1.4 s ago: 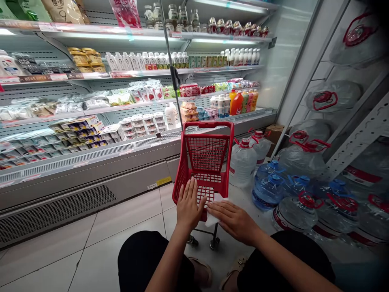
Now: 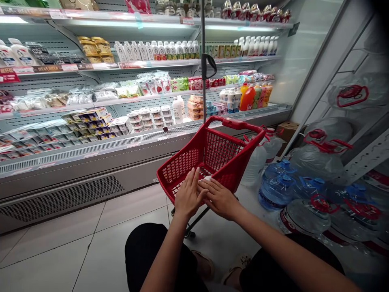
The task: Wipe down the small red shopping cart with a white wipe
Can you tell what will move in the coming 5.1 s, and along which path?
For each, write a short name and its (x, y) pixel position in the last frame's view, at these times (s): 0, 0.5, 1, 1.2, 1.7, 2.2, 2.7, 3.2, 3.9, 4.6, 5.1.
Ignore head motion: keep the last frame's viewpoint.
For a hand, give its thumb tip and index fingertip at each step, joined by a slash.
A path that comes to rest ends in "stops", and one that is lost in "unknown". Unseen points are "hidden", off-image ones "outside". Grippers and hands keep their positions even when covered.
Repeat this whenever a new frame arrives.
small red shopping cart: (210, 165) (209, 165) (208, 167) (206, 169) (204, 169) (203, 170) (204, 168) (213, 165) (212, 165) (211, 162) (211, 160)
white wipe: (205, 181) (228, 164) (244, 153) (247, 150) (258, 143) (238, 161) (226, 166) (231, 164) (235, 157) (220, 167) (220, 190)
left hand: (207, 190)/(197, 169) (196, 189)/(191, 172) (213, 197)/(205, 176) (211, 191)/(206, 174) (229, 189)/(221, 169) (230, 189)/(221, 169) (232, 188)/(221, 164) (202, 200)/(195, 177) (203, 198)/(193, 176) (202, 203)/(194, 171) (218, 195)/(210, 170)
right hand: (205, 199)/(196, 185) (226, 175)/(222, 160) (243, 163)/(239, 149) (244, 163)/(242, 147) (257, 155)/(255, 140) (242, 172)/(236, 157) (226, 178)/(218, 166) (233, 170)/(224, 160) (237, 163)/(230, 155) (222, 172)/(214, 164) (225, 198)/(215, 187)

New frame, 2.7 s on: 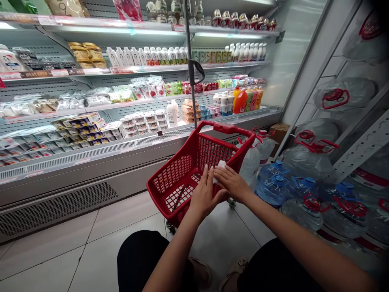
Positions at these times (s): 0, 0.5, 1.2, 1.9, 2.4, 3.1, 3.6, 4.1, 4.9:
small red shopping cart: (198, 172) (206, 168) (205, 168) (204, 165) (205, 163) (207, 160) (207, 162) (209, 165) (217, 168)
white wipe: (219, 169) (223, 167) (228, 160) (213, 171) (213, 194) (212, 189) (251, 178) (251, 193) (241, 180)
left hand: (225, 191)/(213, 168) (195, 204)/(188, 181) (197, 202)/(186, 180) (196, 207)/(187, 175) (212, 199)/(203, 174) (212, 201)/(212, 179) (211, 197)/(214, 176) (220, 197)/(225, 176) (202, 180)/(206, 162)
right hand: (219, 181)/(211, 170) (226, 173)/(217, 164) (230, 166)/(223, 158) (216, 176)/(207, 168) (219, 202)/(208, 191) (213, 199)/(207, 186) (249, 187)/(246, 174) (254, 206)/(250, 190) (241, 190)/(236, 175)

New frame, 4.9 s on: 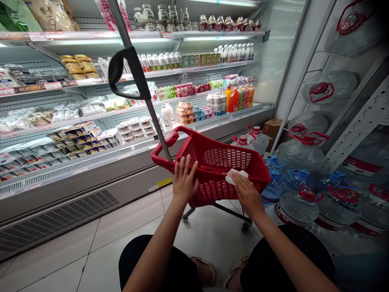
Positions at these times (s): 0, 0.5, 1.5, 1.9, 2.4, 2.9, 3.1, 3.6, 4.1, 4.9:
small red shopping cart: (211, 168) (218, 168) (216, 166) (205, 165) (196, 165) (195, 163) (196, 164) (197, 166) (196, 166) (197, 170)
white wipe: (235, 177) (204, 166) (228, 170) (243, 178) (218, 197) (222, 187) (216, 195) (238, 182) (218, 199) (197, 208)
left hand: (199, 180)/(201, 162) (200, 176)/(204, 159) (203, 185)/(209, 167) (215, 188)/(212, 168) (207, 186)/(200, 174) (207, 192)/(203, 177) (206, 194)/(203, 179) (208, 196)/(205, 179) (208, 191)/(196, 177) (192, 193)/(184, 178)
right hand: (236, 187)/(230, 173) (202, 176)/(198, 164) (230, 180)/(226, 170) (244, 188)/(241, 179) (226, 207)/(216, 195) (223, 198)/(218, 185) (219, 207)/(211, 195) (239, 193)/(233, 182) (226, 208)/(213, 200) (204, 218)/(191, 212)

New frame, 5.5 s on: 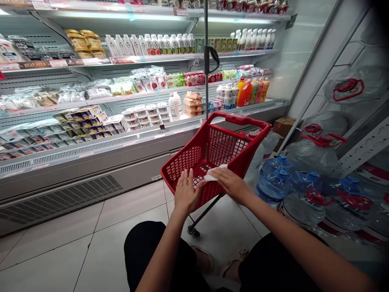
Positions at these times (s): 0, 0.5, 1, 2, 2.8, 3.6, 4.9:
small red shopping cart: (215, 161) (222, 164) (228, 163) (231, 161) (222, 159) (216, 158) (216, 160)
white wipe: (215, 173) (259, 151) (208, 178) (218, 176) (212, 180) (238, 150) (227, 193)
left hand: (200, 182)/(192, 170) (192, 182)/(186, 167) (198, 183)/(197, 166) (207, 186)/(202, 166) (210, 197)/(207, 176) (219, 198)/(206, 170) (218, 194)/(219, 175)
right hand: (218, 180)/(208, 171) (260, 162)/(253, 149) (212, 190)/(201, 178) (223, 185)/(213, 173) (210, 191)/(202, 181) (237, 158)/(232, 149) (223, 207)/(216, 192)

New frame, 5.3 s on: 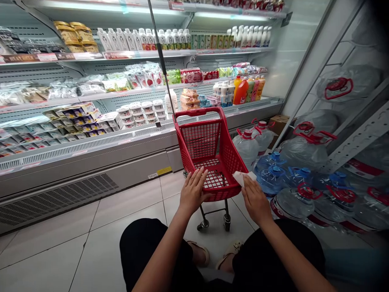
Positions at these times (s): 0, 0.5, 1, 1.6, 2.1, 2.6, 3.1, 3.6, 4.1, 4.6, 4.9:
small red shopping cart: (208, 154) (207, 152) (208, 153) (207, 154) (210, 157) (220, 161) (220, 162) (223, 161) (223, 161) (212, 157) (204, 155)
white wipe: (243, 177) (219, 185) (233, 185) (247, 177) (244, 175) (222, 164) (244, 166) (221, 164) (223, 165) (262, 173) (230, 173)
left hand: (208, 192)/(208, 171) (210, 190)/(207, 170) (224, 202)/(224, 179) (227, 187)/(222, 165) (205, 175)/(206, 158) (210, 177)/(216, 161) (204, 177)/(208, 157) (205, 176)/(210, 158) (211, 179)/(214, 162) (208, 173)/(210, 158) (214, 178)/(217, 164)
right hand: (243, 190)/(241, 175) (222, 196)/(216, 182) (232, 197)/(232, 181) (243, 187)/(242, 172) (244, 186)/(240, 172) (221, 174)/(217, 161) (239, 174)/(237, 161) (221, 176)/(215, 161) (223, 174)/(217, 160) (260, 182)/(256, 173) (234, 184)/(227, 172)

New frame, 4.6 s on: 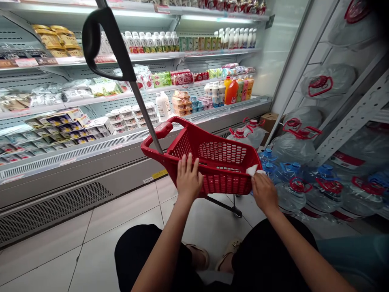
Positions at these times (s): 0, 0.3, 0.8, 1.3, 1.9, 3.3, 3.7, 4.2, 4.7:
small red shopping cart: (205, 158) (197, 157) (188, 160) (190, 161) (195, 163) (201, 159) (208, 156) (216, 159) (213, 162)
white wipe: (253, 171) (223, 174) (213, 186) (222, 184) (203, 203) (184, 191) (194, 178) (223, 166) (249, 149)
left hand: (202, 175)/(202, 160) (208, 180)/(210, 165) (201, 183)/(196, 172) (202, 185)/(200, 171) (193, 184)/(188, 170) (168, 182)/(164, 168) (183, 181)/(176, 167) (192, 181)/(185, 170) (185, 182)/(182, 172)
right hand: (252, 180)/(248, 171) (227, 185)/(220, 173) (220, 195)/(209, 186) (222, 192)/(216, 187) (211, 211)/(197, 203) (187, 201)/(177, 194) (196, 190)/(188, 179) (227, 171)/(215, 165) (254, 162)/(244, 149)

